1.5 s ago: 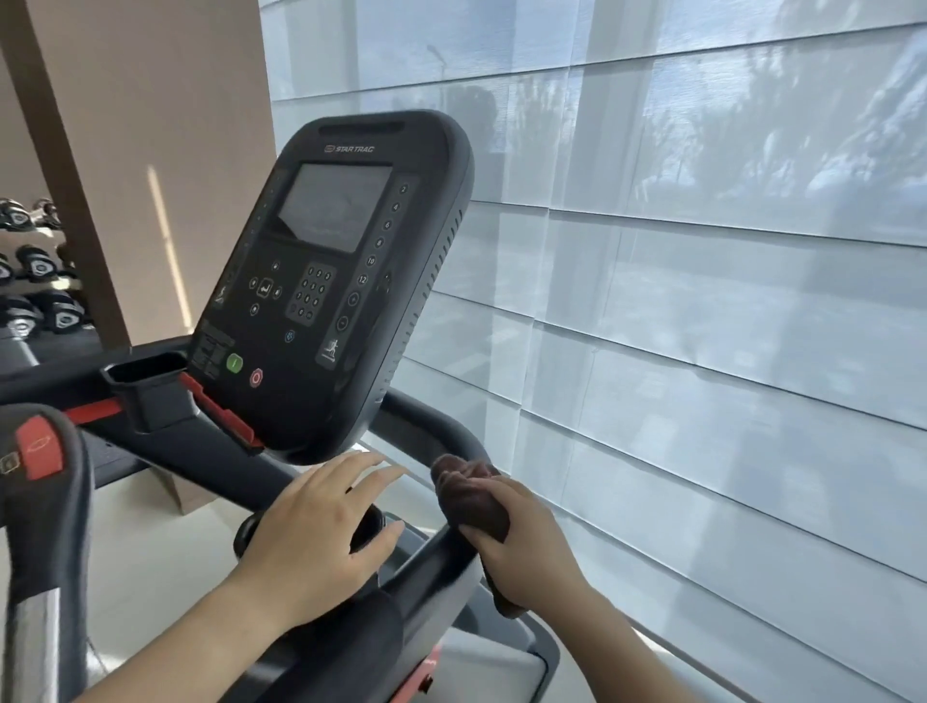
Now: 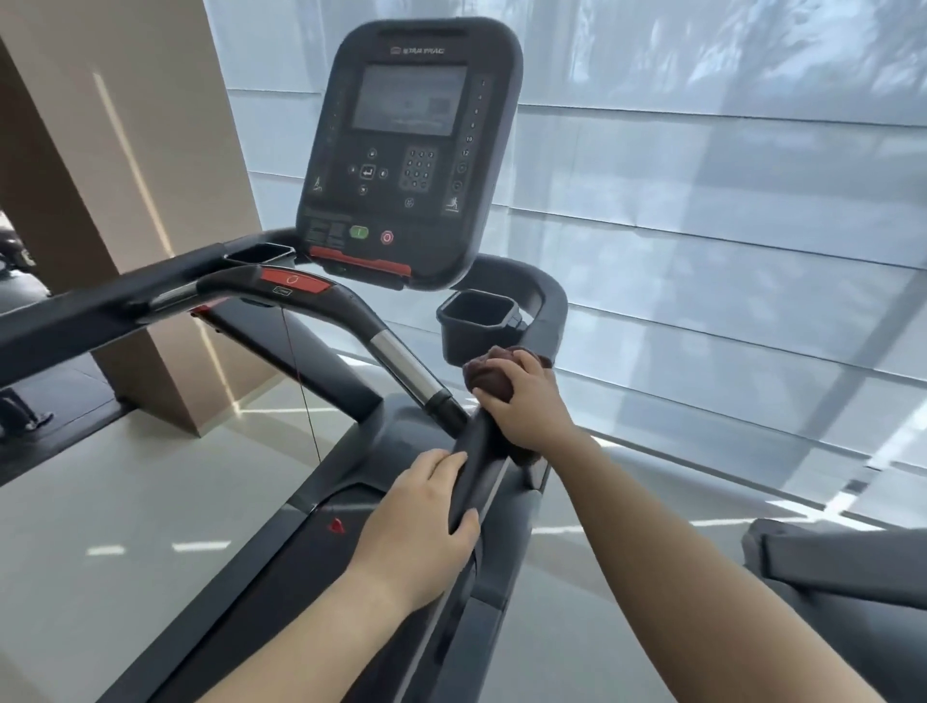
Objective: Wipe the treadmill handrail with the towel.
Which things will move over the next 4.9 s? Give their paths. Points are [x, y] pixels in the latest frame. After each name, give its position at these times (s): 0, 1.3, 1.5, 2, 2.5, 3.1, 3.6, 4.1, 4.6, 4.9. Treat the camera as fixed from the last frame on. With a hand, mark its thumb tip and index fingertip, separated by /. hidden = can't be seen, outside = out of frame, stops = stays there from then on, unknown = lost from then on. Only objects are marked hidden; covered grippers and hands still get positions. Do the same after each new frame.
dark brown towel: [498, 388] [493, 410] [494, 403] [484, 408] [457, 463] [440, 496] [445, 506] [431, 521] [309, 667] [359, 615]
left hand: [477, 495]/[467, 436] [485, 498]/[479, 436] [485, 495]/[479, 434] [480, 515]/[468, 442] [406, 699]/[390, 553] [384, 682]/[375, 563] [389, 687]/[379, 565] [327, 700]/[353, 585] [52, 616]/[166, 534] [171, 563]/[254, 519]
right hand: [475, 388]/[481, 363] [487, 408]/[487, 365] [479, 400]/[469, 363] [463, 406]/[461, 375] [420, 454]/[432, 424] [409, 484]/[434, 431] [415, 491]/[437, 441] [396, 509]/[426, 456] [248, 681]/[326, 586] [318, 606]/[377, 534]

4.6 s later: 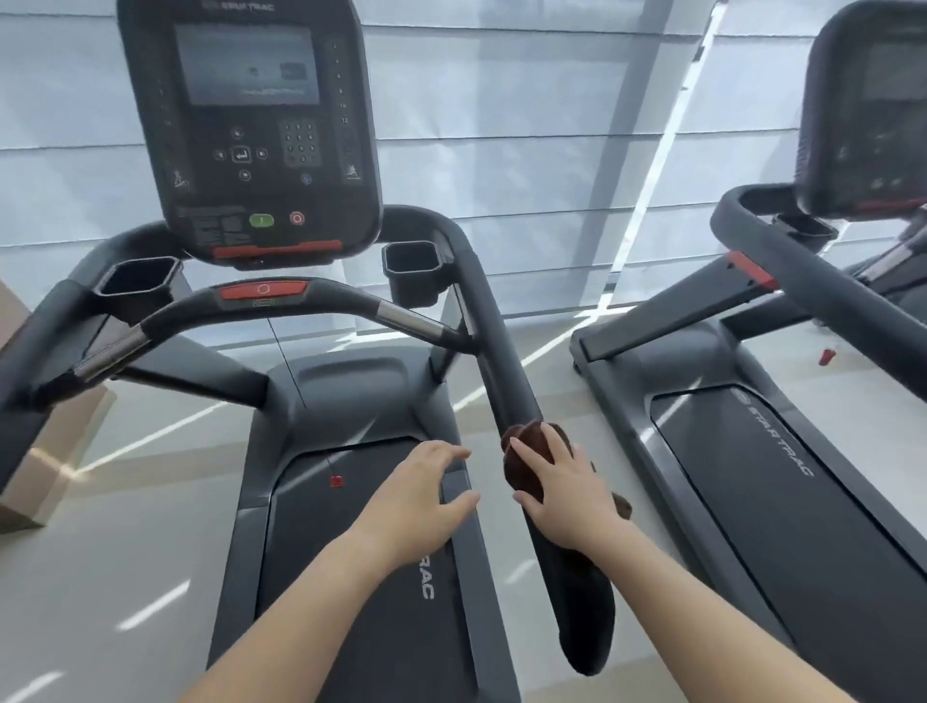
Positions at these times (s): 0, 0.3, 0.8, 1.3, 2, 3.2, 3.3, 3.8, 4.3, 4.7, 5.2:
dark brown towel: [536, 464] [532, 439] [510, 369] [550, 440] [600, 536] [546, 425] [540, 409] [504, 339] [498, 329] [495, 319] [486, 327]
left hand: [477, 484]/[473, 439] [484, 449]/[490, 417] [460, 358]/[470, 337] [530, 375]/[542, 376] [560, 435]/[552, 455] [440, 351]/[455, 342] [424, 337]/[437, 327] [386, 303]/[379, 313] [387, 303]/[382, 312] [393, 300]/[394, 304] [379, 288]/[372, 300]
right hand: [513, 488]/[512, 437] [507, 451]/[510, 406] [488, 376]/[497, 340] [528, 432]/[570, 416] [579, 514]/[621, 522] [499, 424]/[533, 395] [494, 410]/[526, 383] [475, 335]/[497, 308] [484, 329]/[504, 306] [474, 323]/[497, 294] [474, 329]/[491, 299]

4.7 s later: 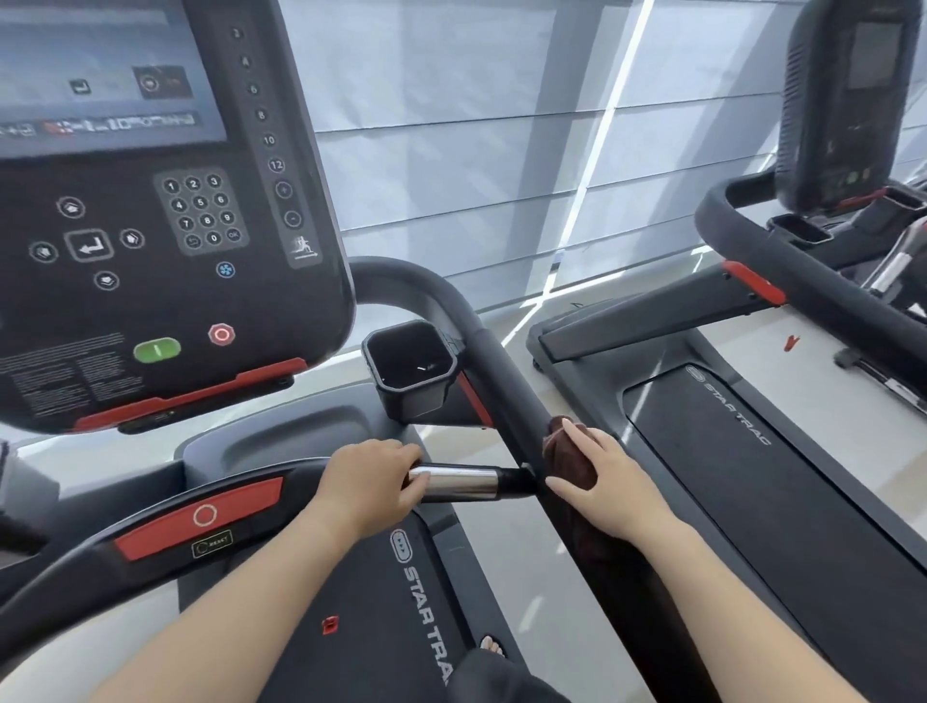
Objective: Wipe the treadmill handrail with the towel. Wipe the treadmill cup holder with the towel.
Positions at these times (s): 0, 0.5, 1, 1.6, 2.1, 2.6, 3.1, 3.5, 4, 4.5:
dark brown towel: [577, 464] [564, 475] [547, 445] [432, 355] [430, 353] [410, 349] [416, 338] [389, 353] [367, 373] [387, 348]
left hand: [426, 466]/[420, 460] [400, 450]/[386, 461] [398, 447]/[393, 451] [335, 396]/[338, 396] stops
right hand: [550, 476]/[565, 417] [547, 479]/[558, 427] [533, 449]/[539, 402] [413, 353]/[405, 319] [414, 348]/[412, 318] [392, 331]/[390, 304] [402, 333]/[394, 306] [376, 332]/[372, 297] [346, 362]/[357, 325] [381, 329]/[379, 296]

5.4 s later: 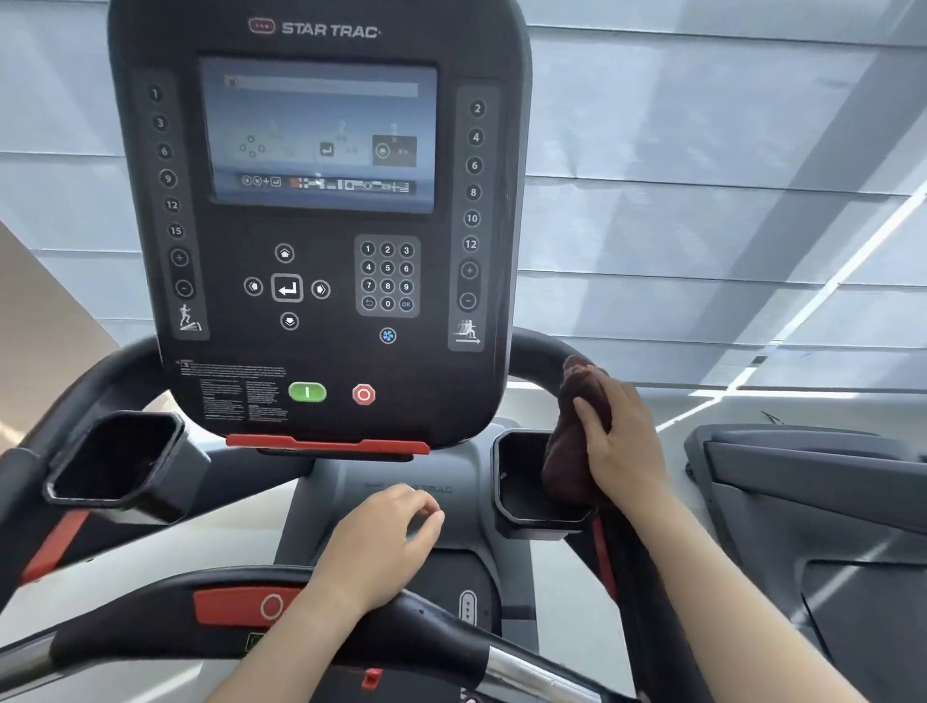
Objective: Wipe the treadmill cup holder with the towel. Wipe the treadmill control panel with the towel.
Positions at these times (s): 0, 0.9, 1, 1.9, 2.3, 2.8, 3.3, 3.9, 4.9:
dark brown towel: [577, 432] [563, 500] [557, 502] [483, 501] [488, 514] [577, 505] [583, 599] [507, 694] outside
left hand: [440, 510]/[443, 517] [445, 515]/[446, 522] [444, 515]/[445, 522] [392, 500]/[397, 503] [395, 505]/[399, 511] [395, 504]/[398, 515] [406, 511]/[408, 527] [396, 575]/[367, 610] [461, 626]/[440, 628]
right hand: [580, 402]/[585, 368] [535, 490]/[560, 453] [524, 503]/[556, 463] [472, 553]/[465, 490] [483, 541]/[479, 491] [573, 504]/[584, 458] [572, 577]/[578, 523] [485, 656]/[524, 602] [541, 686]/[567, 655]

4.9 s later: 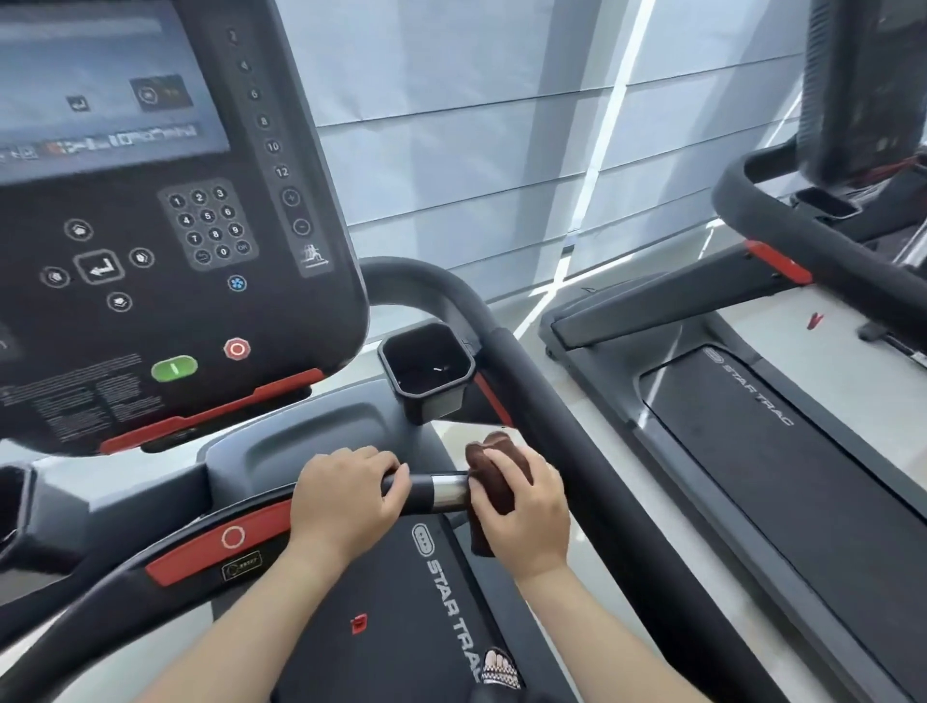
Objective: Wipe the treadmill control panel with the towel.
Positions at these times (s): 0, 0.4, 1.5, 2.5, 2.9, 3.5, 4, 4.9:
dark brown towel: [492, 486] [494, 482] [281, 505] [244, 524] [182, 556] [173, 567] [30, 632] outside
left hand: [402, 469]/[389, 488] [401, 467]/[387, 486] [184, 509]/[189, 543] [70, 589]/[72, 638] [76, 585]/[65, 642] [48, 606]/[67, 648] outside outside
right hand: [474, 478]/[485, 453] [477, 482]/[480, 456] [248, 509]/[262, 468] [217, 519]/[233, 478] [153, 561]/[169, 514] [148, 574]/[151, 529] outside outside

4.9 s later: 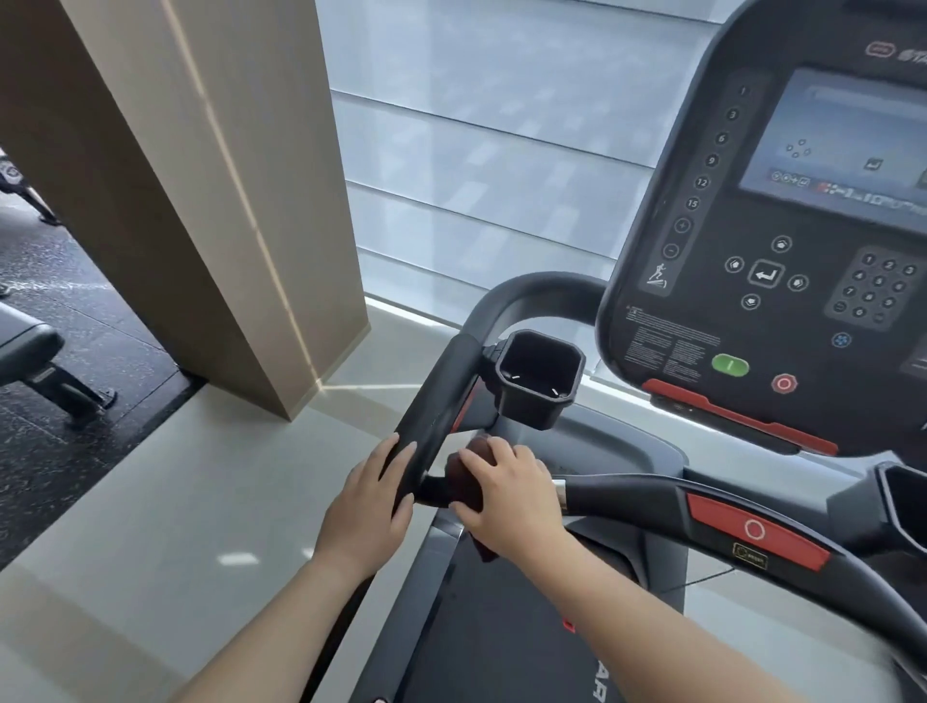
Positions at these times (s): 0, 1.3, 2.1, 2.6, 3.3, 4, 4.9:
dark brown towel: [471, 486] [581, 495] [534, 340] [507, 344] [528, 358] [552, 374] [561, 394]
left hand: [408, 493]/[409, 440] [423, 465]/[420, 410] [465, 369]/[458, 336] stops
right hand: [452, 502]/[462, 455] [564, 497]/[578, 458] [524, 327]/[526, 299] [501, 328]/[497, 311] [524, 352]/[521, 328] [546, 363]/[553, 344] [565, 372]/[567, 350]

